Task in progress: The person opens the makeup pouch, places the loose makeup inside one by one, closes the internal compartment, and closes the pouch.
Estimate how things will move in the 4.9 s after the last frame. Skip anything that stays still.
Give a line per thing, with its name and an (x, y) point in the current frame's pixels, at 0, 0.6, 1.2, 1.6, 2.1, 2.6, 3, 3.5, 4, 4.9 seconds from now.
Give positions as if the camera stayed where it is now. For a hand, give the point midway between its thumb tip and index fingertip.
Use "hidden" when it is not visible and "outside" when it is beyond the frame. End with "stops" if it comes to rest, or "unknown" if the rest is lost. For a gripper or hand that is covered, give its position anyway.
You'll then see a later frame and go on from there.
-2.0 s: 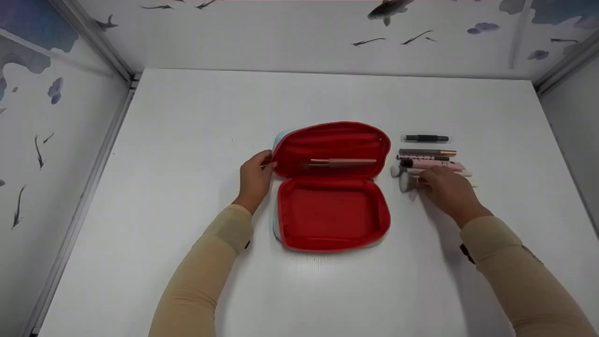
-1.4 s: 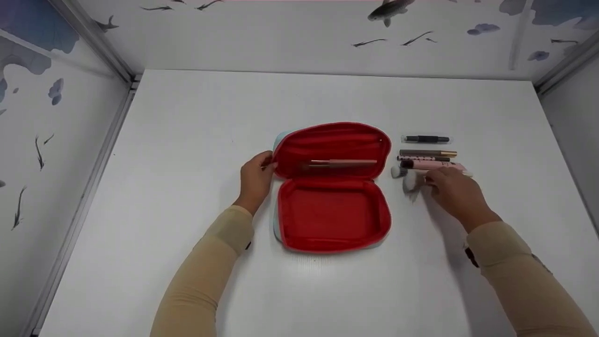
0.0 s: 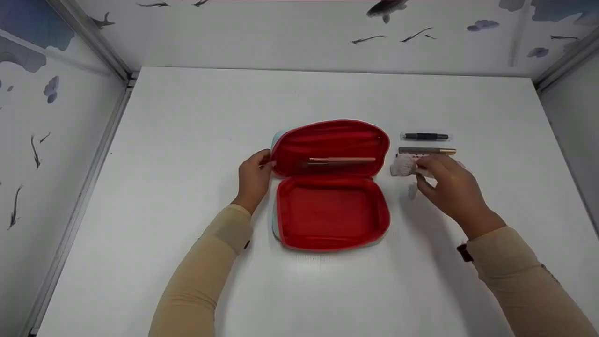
large fluffy makeup brush with pink handle: (428, 171) (412, 168) (378, 160) (358, 155) (348, 145) (340, 144) (339, 143) (336, 141) (337, 144) (340, 147)
right hand: (422, 171) (400, 164) (367, 159) (346, 155) (334, 147) (325, 146) (325, 143) (326, 143) (332, 147) (337, 152)

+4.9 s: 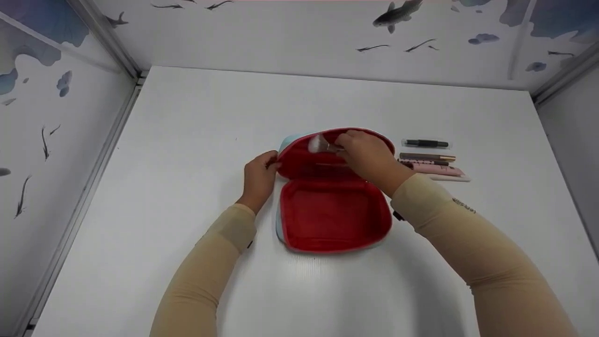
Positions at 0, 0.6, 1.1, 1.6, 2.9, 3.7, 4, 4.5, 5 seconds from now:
large fluffy makeup brush with pink handle: (343, 150) (342, 152) (340, 155) (339, 158) (335, 167) stops
right hand: (340, 154) (339, 156) (338, 159) (334, 164) (331, 159) (346, 162) (359, 165) (379, 170) (401, 176)

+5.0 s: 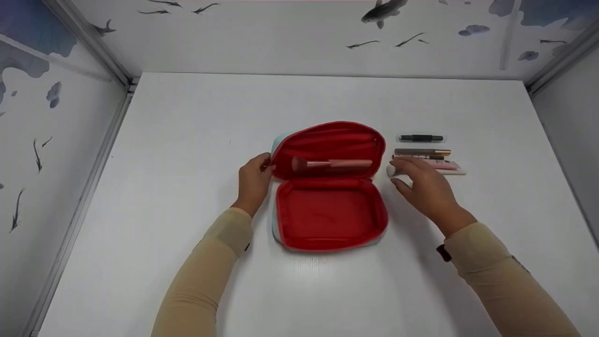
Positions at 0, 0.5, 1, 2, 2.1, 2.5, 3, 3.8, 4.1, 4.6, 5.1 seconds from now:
right hand: (396, 173) (410, 177) (414, 177) (411, 178) (412, 178) (412, 177) (412, 179) (411, 180) (412, 175) (419, 166) (416, 162)

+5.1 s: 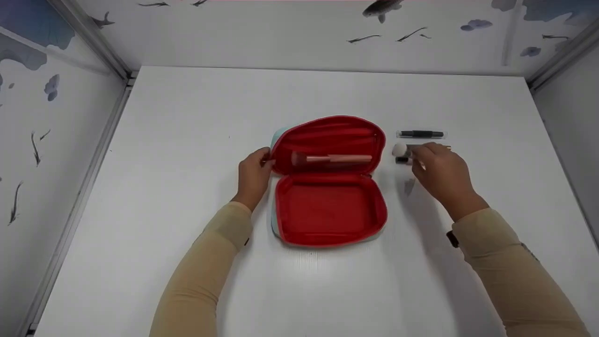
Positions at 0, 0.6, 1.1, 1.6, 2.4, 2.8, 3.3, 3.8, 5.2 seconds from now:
small white makeup brush: (424, 163) (417, 162) (408, 158) (393, 154) (365, 146) (350, 143) (337, 141) (332, 139) (333, 147)
right hand: (416, 158) (406, 153) (397, 148) (378, 146) (344, 141) (331, 140) (322, 139) (321, 139) (326, 148)

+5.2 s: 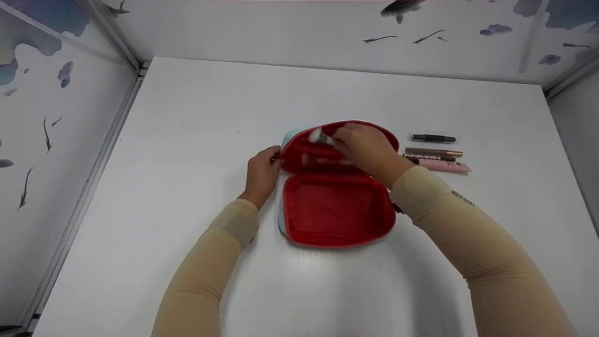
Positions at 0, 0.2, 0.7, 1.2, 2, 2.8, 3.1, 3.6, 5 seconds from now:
small white makeup brush: (344, 147) (344, 147) (342, 148) (341, 150) (337, 157) (336, 155) (337, 155) (340, 149) (340, 149)
right hand: (337, 148) (337, 148) (334, 151) (332, 155) (339, 160) (333, 154) (335, 152) (340, 141) (400, 143)

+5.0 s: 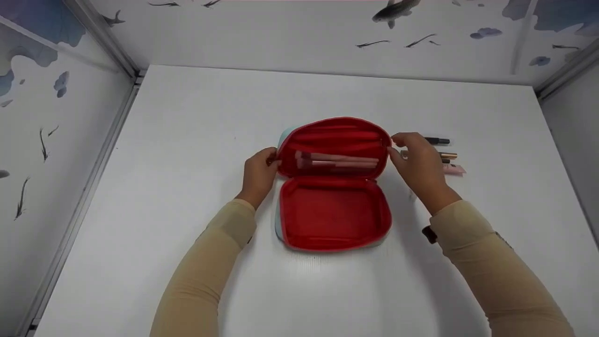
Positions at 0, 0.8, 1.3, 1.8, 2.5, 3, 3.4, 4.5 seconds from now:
left hand: (286, 159) (286, 158) (285, 156) (286, 154) (286, 151) (288, 156) (286, 166) (288, 204)
right hand: (394, 146) (389, 164) (385, 165) (383, 164) (382, 165) (381, 165) (383, 165) (408, 168)

